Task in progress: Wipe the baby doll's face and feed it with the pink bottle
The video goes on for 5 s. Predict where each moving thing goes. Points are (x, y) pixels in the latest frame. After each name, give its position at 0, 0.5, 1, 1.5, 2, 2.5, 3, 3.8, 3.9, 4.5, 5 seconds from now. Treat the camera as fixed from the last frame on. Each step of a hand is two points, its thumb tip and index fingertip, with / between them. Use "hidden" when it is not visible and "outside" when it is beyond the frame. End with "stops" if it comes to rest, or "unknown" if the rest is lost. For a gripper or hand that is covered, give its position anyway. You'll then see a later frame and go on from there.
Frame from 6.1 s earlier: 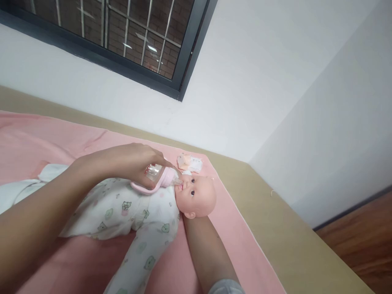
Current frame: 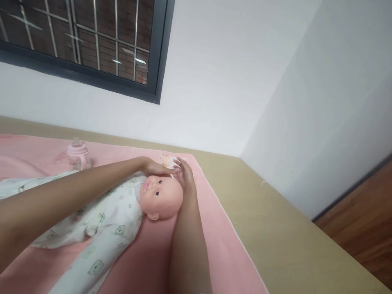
white folded wipe: (173, 175) (170, 174) (167, 165) (125, 152) (127, 181) (135, 185) (131, 184) (132, 178) (133, 178) (135, 178) (139, 181)
left hand: (180, 176)/(175, 190) (177, 167)/(172, 175) (158, 157)/(155, 157) (151, 164)/(153, 154) (147, 186)/(150, 185) (147, 191)/(152, 189) (146, 189)/(149, 187) (147, 180)/(150, 180) (147, 180)/(150, 180) (152, 180)/(154, 181) (153, 184)/(155, 184)
right hand: (180, 161)/(177, 158) (172, 176)/(173, 176) (172, 167)/(175, 168) (142, 161)/(149, 161) (175, 162)/(171, 168) (175, 168)/(172, 170) stops

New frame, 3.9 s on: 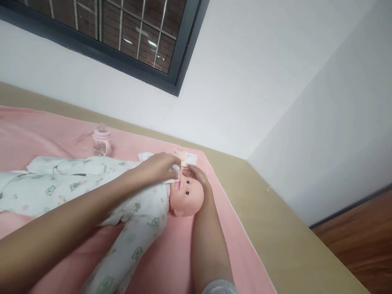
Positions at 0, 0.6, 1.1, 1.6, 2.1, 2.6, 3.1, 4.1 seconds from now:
white folded wipe: (172, 175) (175, 175) (177, 178) (174, 173) (171, 184) (170, 177) (174, 173) (172, 168)
left hand: (174, 175)/(176, 176) (179, 176)/(180, 177) (179, 180)/(181, 180) (177, 173)/(180, 175) (173, 185)/(176, 187) (172, 177)/(173, 178) (175, 173)/(177, 175) (174, 167)/(179, 167)
right hand: (189, 166)/(188, 166) (189, 166)/(187, 166) (189, 166)/(187, 165) (189, 166)/(187, 165) (189, 166)/(187, 165) (189, 166)/(188, 166) (189, 166)/(187, 166) (196, 156)/(191, 157)

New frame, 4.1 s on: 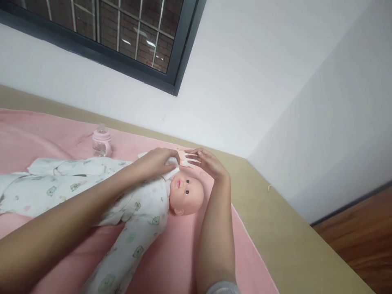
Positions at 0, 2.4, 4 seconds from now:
pink baby bottle: (102, 142) (102, 142) (163, 147)
white folded wipe: (172, 167) (185, 172) (185, 172)
clear bottle cap: hidden (205, 170) (176, 136)
left hand: (174, 166)/(179, 166) (108, 143)/(105, 138) (167, 156)/(173, 138)
right hand: (196, 155)/(191, 157) (201, 173)/(207, 167) (164, 142)/(174, 119)

